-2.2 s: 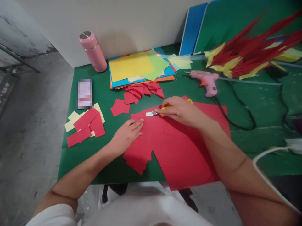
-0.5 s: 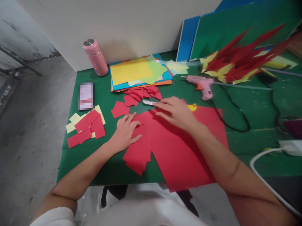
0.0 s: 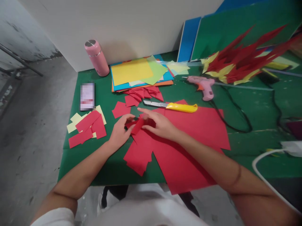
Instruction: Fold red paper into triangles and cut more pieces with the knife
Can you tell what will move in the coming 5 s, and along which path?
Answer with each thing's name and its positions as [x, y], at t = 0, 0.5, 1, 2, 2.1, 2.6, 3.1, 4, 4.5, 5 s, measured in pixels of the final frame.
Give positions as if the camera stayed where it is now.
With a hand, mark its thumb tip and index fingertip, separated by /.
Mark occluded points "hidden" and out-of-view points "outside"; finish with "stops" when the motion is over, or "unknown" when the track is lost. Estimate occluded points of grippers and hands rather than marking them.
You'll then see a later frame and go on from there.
red paper piece: [139, 127] [140, 128] [141, 123] [156, 114] [156, 114] [157, 103] [151, 107] [143, 112] [143, 113] [147, 117]
stack of red paper squares: [139, 158] [139, 158] [139, 158] [145, 144] [146, 143] [144, 143] stops
left hand: [134, 124]/[134, 117] [137, 122]/[134, 120] [122, 110]/[117, 107] [142, 154]/[152, 145] [143, 153]/[155, 146] [153, 141]/[157, 135] [144, 110]/[140, 104] [140, 112]/[141, 106] [139, 112]/[139, 106] [141, 114]/[142, 111]
right hand: [143, 126]/[136, 109] [144, 122]/[139, 112] [147, 122]/[143, 108] [160, 107]/[156, 108] [160, 107]/[155, 108] [164, 104]/[161, 101] [156, 111]/[150, 109] [154, 113]/[153, 115] [171, 99]/[168, 103] [155, 115]/[154, 116]

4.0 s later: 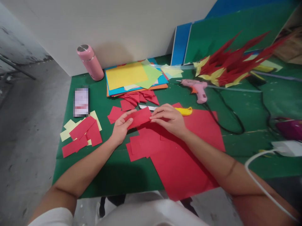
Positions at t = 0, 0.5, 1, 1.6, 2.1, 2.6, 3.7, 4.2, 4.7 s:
red paper piece: [139, 117] [140, 118] [143, 122] [146, 123] [145, 122] [146, 123] stops
left hand: [136, 117]/[137, 110] [134, 117]/[135, 111] [136, 120]/[138, 116] [142, 123]/[139, 122] [83, 95]/[81, 94] [143, 111]/[140, 108] [151, 121]/[145, 118] [151, 120]/[144, 120] [151, 120]/[145, 120]
right hand: [150, 118]/[149, 120] [166, 104]/[163, 108] [151, 120]/[150, 121] [149, 119]/[156, 120] [151, 117]/[156, 118] [151, 118]/[156, 119] [149, 119]/[154, 123] [150, 118]/[156, 123] [150, 118]/[157, 123]

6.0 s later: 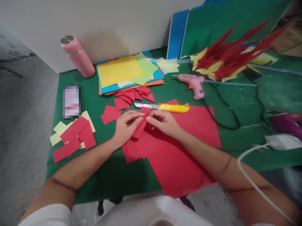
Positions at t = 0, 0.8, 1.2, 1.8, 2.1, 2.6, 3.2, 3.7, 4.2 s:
red paper piece: [142, 122] [147, 118] [148, 117] stops
left hand: [143, 118]/[146, 116] [146, 124]/[148, 109] [148, 128]/[148, 108] [148, 128]/[149, 109] [147, 128]/[149, 109] [149, 130]/[148, 108] [149, 130]/[149, 108] [149, 132]/[153, 112] [143, 132]/[151, 135]
right hand: [145, 118]/[151, 123] [146, 119]/[152, 124] [146, 119]/[154, 125] [146, 121]/[152, 127] [146, 121]/[157, 129] [146, 120]/[158, 128] [145, 121]/[158, 128] [151, 115]/[158, 126] [148, 118]/[154, 130]

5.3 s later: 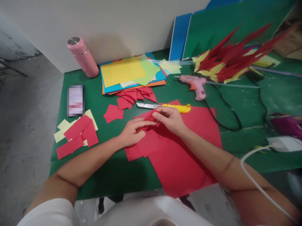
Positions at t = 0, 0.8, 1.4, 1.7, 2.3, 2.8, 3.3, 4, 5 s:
red paper piece: [150, 119] [148, 116] [148, 116] [148, 116] [145, 117] [150, 112] [162, 102] [151, 112] [147, 115]
left hand: [141, 131]/[158, 126] [145, 122]/[152, 123] [147, 123]/[154, 127] [146, 123]/[153, 126] [145, 119]/[142, 116] [144, 119]/[142, 119] [137, 110]/[134, 112] [140, 112]/[148, 117] [142, 117]/[142, 109]
right hand: [152, 114]/[153, 118] [148, 117]/[152, 119] [155, 110]/[156, 112] [162, 105]/[159, 105] [148, 118]/[148, 119] [153, 113]/[153, 113] [163, 105]/[164, 107] [154, 112]/[155, 112] [150, 123]/[145, 126]

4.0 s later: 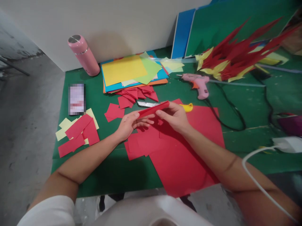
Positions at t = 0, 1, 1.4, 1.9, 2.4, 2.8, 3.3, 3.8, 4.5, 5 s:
red paper piece: [152, 110] [148, 114] [147, 119] [146, 121] [146, 119] [146, 119] [146, 119] [145, 119] [146, 119] [147, 121]
left hand: [141, 111]/[149, 116] [143, 116]/[143, 107] [138, 120]/[144, 121] [138, 122]/[145, 122] [139, 124]/[143, 123] [139, 125]/[143, 124] [140, 125]/[143, 124] [140, 125]/[144, 124] [139, 126]/[144, 124] [139, 135]/[144, 131]
right hand: [155, 111]/[157, 111] [151, 122]/[146, 125] [150, 124]/[147, 126] [146, 130]/[145, 130] [145, 126]/[148, 128] [146, 125]/[149, 127] [147, 125]/[150, 127] [147, 125]/[150, 126] [148, 129]/[144, 130] [148, 129]/[145, 130]

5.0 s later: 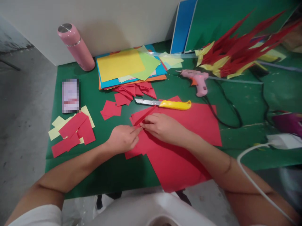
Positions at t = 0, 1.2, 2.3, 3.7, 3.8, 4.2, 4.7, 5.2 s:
red paper piece: [144, 119] [144, 120] [144, 120] [150, 127] stops
left hand: [136, 133]/[142, 129] [137, 135]/[139, 127] [135, 135]/[138, 127] [139, 131]/[145, 124] [138, 130]/[145, 123] [138, 130]/[143, 122] stops
right hand: [146, 127]/[143, 128] [145, 127]/[144, 128] [145, 129]/[145, 129] [148, 116]/[145, 112] [148, 115]/[144, 113] [148, 114]/[145, 115] [151, 117]/[145, 119] [151, 117]/[145, 119]

